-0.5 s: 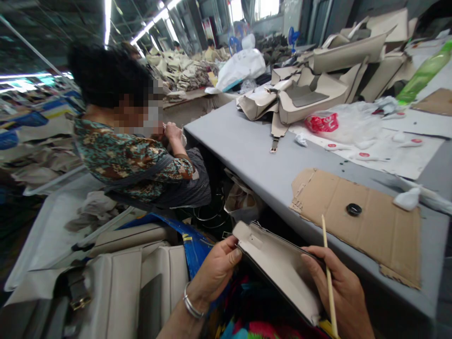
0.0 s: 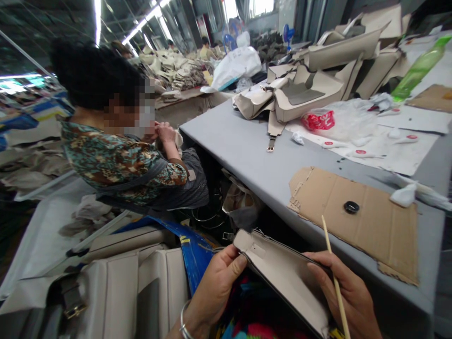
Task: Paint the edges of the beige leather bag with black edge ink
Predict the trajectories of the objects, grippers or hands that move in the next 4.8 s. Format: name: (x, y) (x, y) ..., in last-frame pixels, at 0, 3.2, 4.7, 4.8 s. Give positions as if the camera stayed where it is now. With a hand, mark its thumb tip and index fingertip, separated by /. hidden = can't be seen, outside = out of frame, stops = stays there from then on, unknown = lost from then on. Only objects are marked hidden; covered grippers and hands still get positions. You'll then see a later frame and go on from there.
beige leather bag: (284, 278) hidden (308, 282) (308, 282)
thin wooden stick: (335, 276) (412, 220) (320, 225) (317, 224)
right hand: (312, 270)/(306, 260) (383, 209)/(378, 213) (295, 232)/(301, 237) (294, 230)/(300, 237)

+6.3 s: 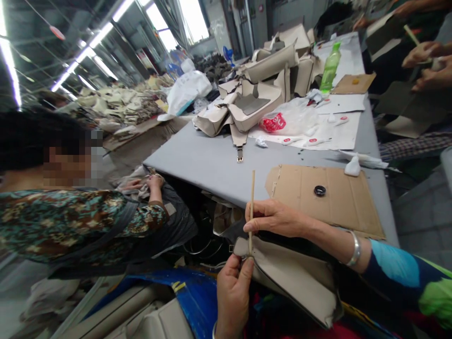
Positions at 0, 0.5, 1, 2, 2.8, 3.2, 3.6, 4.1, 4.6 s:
beige leather bag: (293, 278) (289, 283) (291, 280) (247, 257) (248, 257) (260, 268) (271, 279) (275, 281) (269, 275)
thin wooden stick: (251, 212) (260, 203) (301, 234) (269, 237) (270, 241) (277, 246) (290, 255) (286, 238) (278, 232)
left hand: (251, 259)/(249, 245) (247, 259)/(247, 252) (248, 257)/(249, 256) (233, 265)/(226, 259) (236, 264)/(231, 253) (236, 275)/(244, 263) (252, 281)/(261, 273) (260, 292)/(269, 282) (258, 289)/(265, 295)
right hand: (244, 230)/(253, 228) (247, 221)/(253, 221) (271, 231)/(264, 231) (252, 233)/(250, 236) (256, 234)/(252, 237) (262, 241)/(258, 246) (275, 251)/(271, 260) (279, 234)/(272, 239) (273, 227)/(269, 237)

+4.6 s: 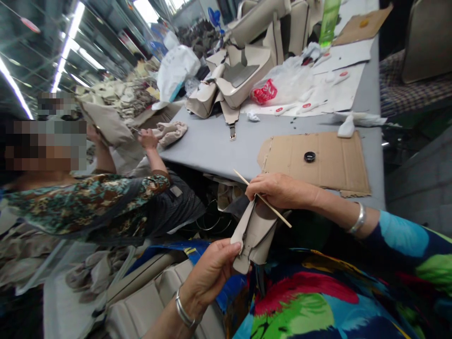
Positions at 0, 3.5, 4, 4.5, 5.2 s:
beige leather bag: (254, 234) hidden (249, 209) (248, 213) (246, 216)
thin wooden stick: (263, 199) (353, 150) (375, 141) (262, 247) (266, 265)
right hand: (259, 195)/(254, 203) (326, 152)/(323, 153) (331, 149)/(336, 148) (264, 253)/(256, 252) (258, 255)/(248, 254)

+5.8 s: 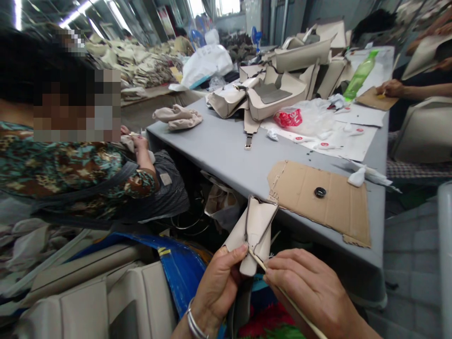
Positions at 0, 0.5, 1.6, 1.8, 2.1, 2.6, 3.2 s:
beige leather bag: (254, 234) (253, 234) (253, 232) (252, 233) (250, 236) (253, 277) (250, 272)
thin wooden stick: (288, 298) (285, 301) (328, 275) (326, 275) (324, 269) (295, 251) (298, 256)
left hand: (251, 244)/(253, 241) (251, 244)/(249, 238) (247, 240)/(248, 238) (247, 240)/(248, 237) (239, 246)/(243, 239) (227, 298)/(235, 288) (220, 279)/(228, 271)
right hand: (275, 281)/(266, 280) (275, 286)/(265, 284) (302, 261)/(289, 248) (299, 259)/(286, 248) (294, 248)/(286, 237) (274, 261)/(266, 238) (272, 257)/(267, 248)

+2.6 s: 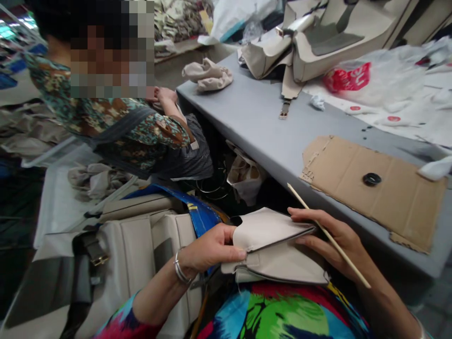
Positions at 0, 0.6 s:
left hand: (249, 258)/(256, 250) (244, 240)/(250, 235)
right hand: (299, 238)/(294, 215) (298, 234)/(294, 224)

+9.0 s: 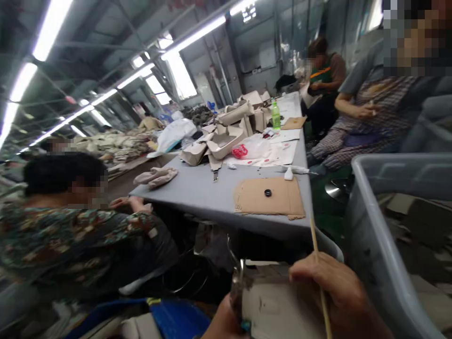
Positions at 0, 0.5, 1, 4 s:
thin wooden stick: (319, 278) (253, 238) (247, 236) (281, 200)
beige leather bag: (272, 303) (239, 265) (231, 260) hidden
left hand: outside/(271, 308) (215, 270)/(222, 259) (211, 262)/(216, 250) unknown
right hand: (304, 279)/(295, 281) (245, 238)/(237, 238) (241, 240)/(232, 239) (273, 197)/(268, 197)

